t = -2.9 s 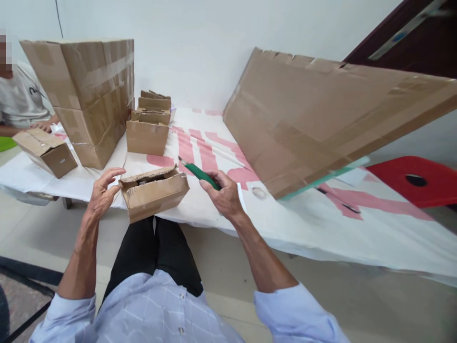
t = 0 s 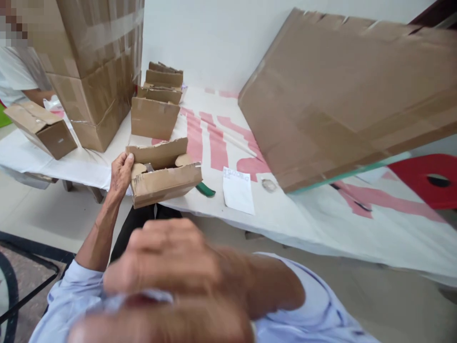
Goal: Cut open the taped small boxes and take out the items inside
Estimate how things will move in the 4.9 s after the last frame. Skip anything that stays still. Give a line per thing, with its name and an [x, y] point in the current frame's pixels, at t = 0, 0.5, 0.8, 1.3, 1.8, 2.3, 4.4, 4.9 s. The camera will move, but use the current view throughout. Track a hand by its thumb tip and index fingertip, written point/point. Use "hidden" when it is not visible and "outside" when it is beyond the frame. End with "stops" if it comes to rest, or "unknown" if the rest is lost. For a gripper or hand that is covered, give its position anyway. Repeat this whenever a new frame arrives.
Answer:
small brown cardboard box: [164, 176] [157, 179] [160, 178] [160, 179] [160, 180] [160, 180] [168, 151] [167, 173]
left hand: [136, 153]/[134, 163] [134, 157]/[132, 167] [135, 157]/[133, 167] [137, 157]/[132, 170] [134, 157]/[132, 169] [134, 156]/[129, 169] [175, 200]/[208, 185] [146, 178]/[143, 174]
right hand: [119, 297]/[101, 304] [163, 190]/[154, 183] [146, 185]/[152, 183] [149, 174]/[147, 181] [153, 202]/[150, 191] [160, 202]/[147, 189] [180, 161]/[175, 167] [177, 174]/[173, 177]

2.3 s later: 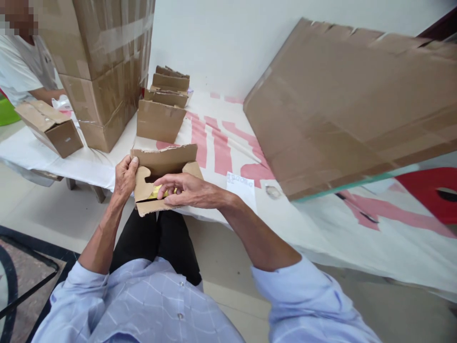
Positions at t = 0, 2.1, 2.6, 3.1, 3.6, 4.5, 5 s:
small brown cardboard box: [166, 181] [173, 152] [171, 174] stops
yellow printed carton: [159, 191] hidden hidden [162, 175] [162, 175] hidden hidden
left hand: [140, 156]/[134, 169] [184, 200]/[218, 186] [151, 178]/[148, 174] [153, 182]/[155, 184] [152, 184]/[160, 186] [158, 185]/[160, 188] [155, 181]/[157, 185]
right hand: [165, 202]/[151, 189] [185, 163]/[180, 168] [183, 175]/[179, 178] [171, 181]/[167, 185] [165, 190]/[167, 194] [157, 179]/[164, 188] [160, 175]/[162, 183]

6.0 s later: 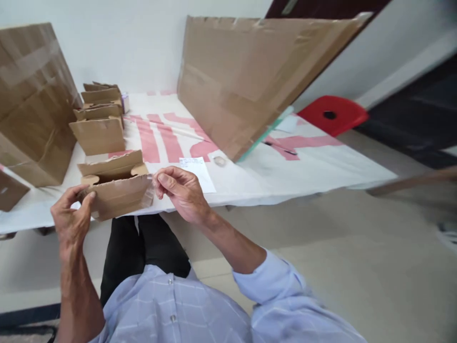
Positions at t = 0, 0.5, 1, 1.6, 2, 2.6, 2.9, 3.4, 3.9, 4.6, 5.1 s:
small brown cardboard box: [118, 188] [112, 179] stops
crumpled ball of clear tape: [220, 161] [220, 161] [220, 161] [220, 161] [220, 161] [220, 161] [220, 161] [220, 161] [225, 150] [221, 161] [172, 182]
strip of clear tape: [151, 185] [199, 187] [241, 186] [249, 186] [248, 188] [245, 190] [246, 190] [247, 193] [246, 191] [259, 188] hidden
left hand: [91, 194]/[89, 189] [199, 190]/[195, 190] [246, 188]/[232, 188] [252, 188]/[239, 193] [251, 193]/[235, 195] [259, 191]/[244, 192] [256, 189]/[246, 191] [262, 193]/[249, 195] [229, 154]/[231, 150] [221, 162]/[226, 155] [189, 186]/[181, 168]
right hand: [159, 176]/[156, 183] [206, 177]/[197, 183] [249, 174]/[236, 178] [258, 180]/[250, 181] [243, 193]/[240, 183] [246, 191]/[234, 188] [251, 192]/[239, 188] [247, 192]/[236, 189] [253, 194]/[243, 193] [261, 186]/[251, 187] unknown

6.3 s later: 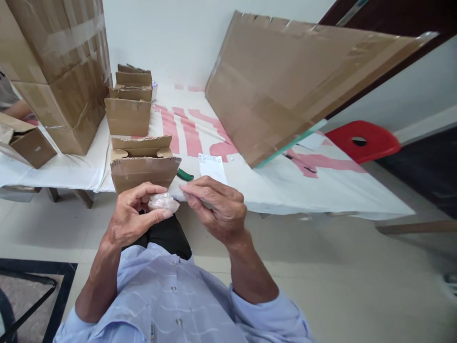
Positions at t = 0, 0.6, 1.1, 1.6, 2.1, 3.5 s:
crumpled ball of clear tape: [163, 203] [165, 218] [164, 220] [141, 206] [124, 199] [154, 200]
strip of clear tape: [176, 190] [171, 200] [159, 204] [148, 208] [137, 211] hidden
left hand: [175, 214]/[166, 195] [175, 232]/[167, 199] [178, 233]/[176, 217] [149, 208]/[140, 193] [139, 192]/[130, 185] [158, 217]/[136, 181]
right hand: [187, 192]/[172, 192] [179, 195]/[165, 199] [172, 201]/[159, 201] [153, 208]/[146, 213] [139, 212]/[140, 229] [164, 202]/[154, 214]

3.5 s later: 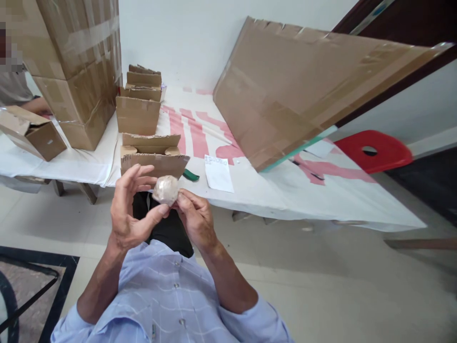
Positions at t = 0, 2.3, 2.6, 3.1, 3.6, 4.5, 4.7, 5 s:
crumpled ball of clear tape: [166, 190] [237, 172] stops
left hand: [168, 207]/[151, 170] [164, 171]/[181, 160] [121, 151]/[121, 148] [135, 187]/[130, 148] [136, 185]/[126, 145] stops
right hand: [174, 194]/[162, 206] [246, 170]/[248, 168] [231, 156]/[227, 156] [178, 168]/[173, 172] [182, 176]/[181, 174] [187, 171]/[183, 167] [189, 162]/[185, 160] [189, 142]/[183, 140]

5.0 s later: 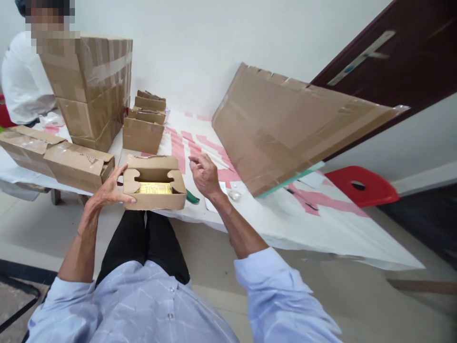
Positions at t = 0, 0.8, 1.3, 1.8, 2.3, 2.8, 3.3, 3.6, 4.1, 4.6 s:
green utility knife: [191, 197] [197, 163] [154, 172] [147, 171] [174, 170] [189, 171] [169, 179] [204, 170] hidden hidden
right hand: [191, 164]/[186, 161] [197, 168]/[190, 170] [155, 174]/[153, 172] [152, 173]/[153, 172] [175, 172]/[178, 170] [185, 171]/[181, 174] [168, 180]/[164, 180] [201, 175]/[198, 174] [171, 177]/[165, 177] [161, 189]/[159, 180]

